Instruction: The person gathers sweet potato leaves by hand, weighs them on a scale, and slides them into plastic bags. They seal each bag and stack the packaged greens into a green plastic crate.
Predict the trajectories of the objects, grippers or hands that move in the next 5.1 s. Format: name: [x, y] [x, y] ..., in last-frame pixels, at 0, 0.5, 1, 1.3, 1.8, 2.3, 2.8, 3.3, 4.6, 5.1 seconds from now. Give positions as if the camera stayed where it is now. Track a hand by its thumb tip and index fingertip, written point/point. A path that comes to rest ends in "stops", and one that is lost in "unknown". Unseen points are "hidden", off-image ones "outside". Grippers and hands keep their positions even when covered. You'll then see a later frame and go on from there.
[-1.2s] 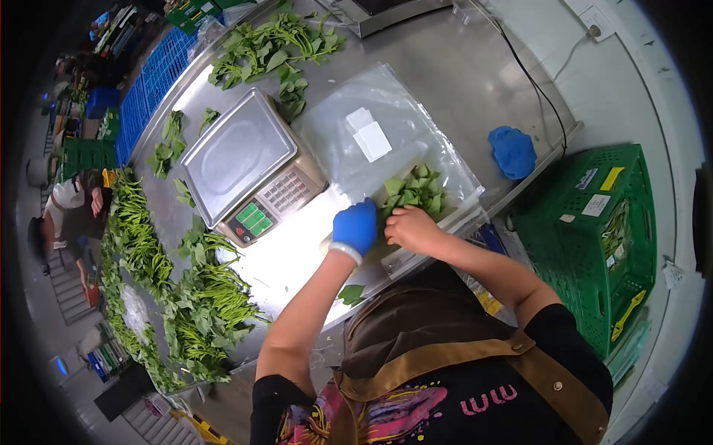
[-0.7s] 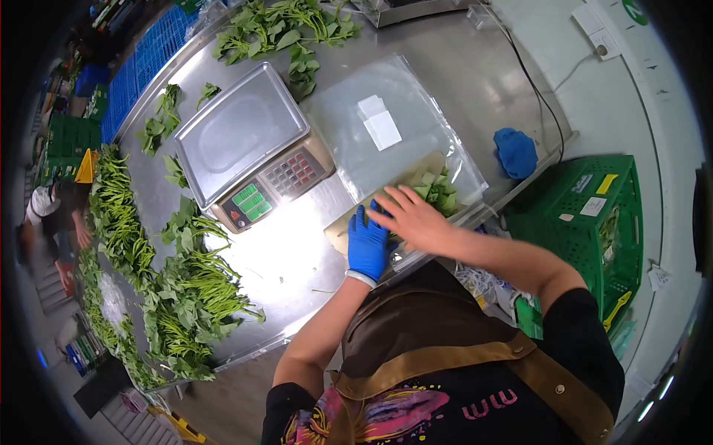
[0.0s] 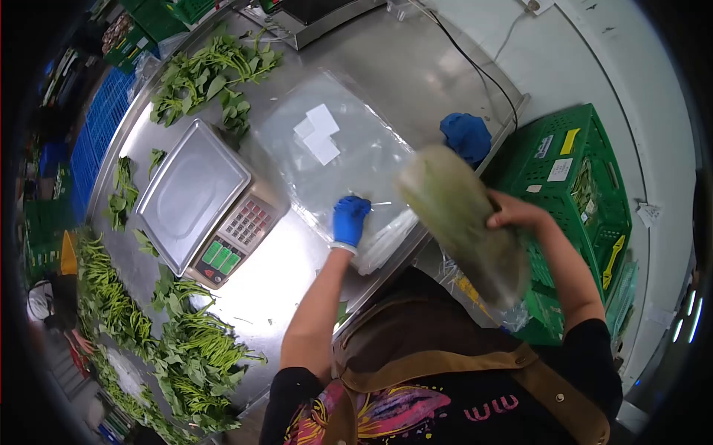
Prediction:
bunch of sweet potato leaves: [459, 217] [445, 265] [375, 194] [364, 220] [352, 286] [343, 290] [304, 309] [330, 315] [359, 301] [357, 305]
translucent tan plastic sheet: [462, 225] [427, 270] [368, 183] [377, 198] [391, 218] [380, 239] [509, 96] [375, 76] stops
clear plastic bag with labels: [338, 165] [358, 166] [360, 184] [356, 217] [350, 284] [353, 307] [342, 325] [350, 311] [384, 312] [381, 314]
left hand: [368, 207]/[368, 205] [407, 199]/[406, 194] [424, 269]/[433, 245] [377, 294]/[378, 281] [302, 310]/[330, 318] [288, 344]/[323, 341] [288, 337]/[330, 347] [297, 357]/[332, 357] [388, 369]/[393, 366] [390, 366]/[391, 358]
right hand: [489, 229]/[467, 191] [438, 232]/[425, 233] [398, 200]/[393, 187] [390, 216]/[387, 200] [427, 263]/[426, 234] [416, 266]/[431, 258] unknown

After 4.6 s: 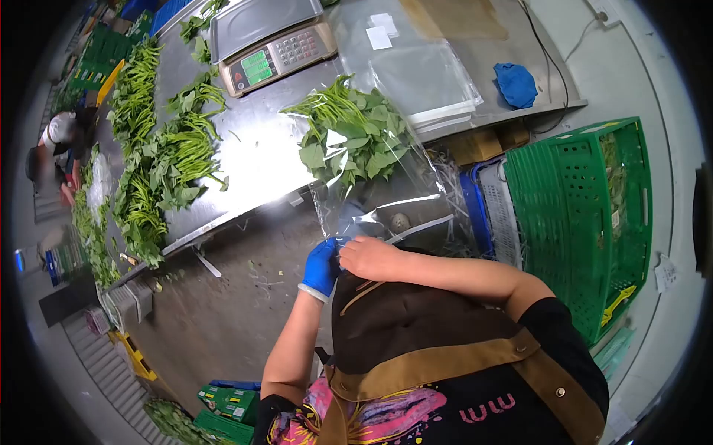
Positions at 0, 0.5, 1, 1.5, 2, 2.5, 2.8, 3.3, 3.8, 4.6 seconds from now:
bunch of sweet potato leaves: [351, 133] [347, 131] [349, 131] [350, 130] [349, 138] [336, 129] [339, 135] [344, 114] [592, 107] [613, 262]
clear plastic bag with labels: [368, 165] [364, 160] [365, 159] [365, 159] [351, 144] [341, 138] [343, 143] [345, 114] [598, 107] [606, 264]
left hand: [335, 245]/[342, 243] [339, 247]/[346, 241] [333, 242]/[340, 238] [324, 220]/[313, 195] [294, 180]/[311, 189] [293, 172]/[314, 185] [295, 179]/[294, 190] [291, 144]/[289, 111] [540, 95]/[546, 91] [529, 141]/[527, 135]
right hand: [352, 269]/[353, 264] [349, 288]/[350, 278] [370, 278]/[373, 271] [459, 195]/[452, 176] [416, 136]/[420, 150] [341, 174]/[328, 146] [379, 127]/[389, 99] [380, 120]/[365, 101] [631, 178]/[626, 151] [610, 272]/[624, 276]

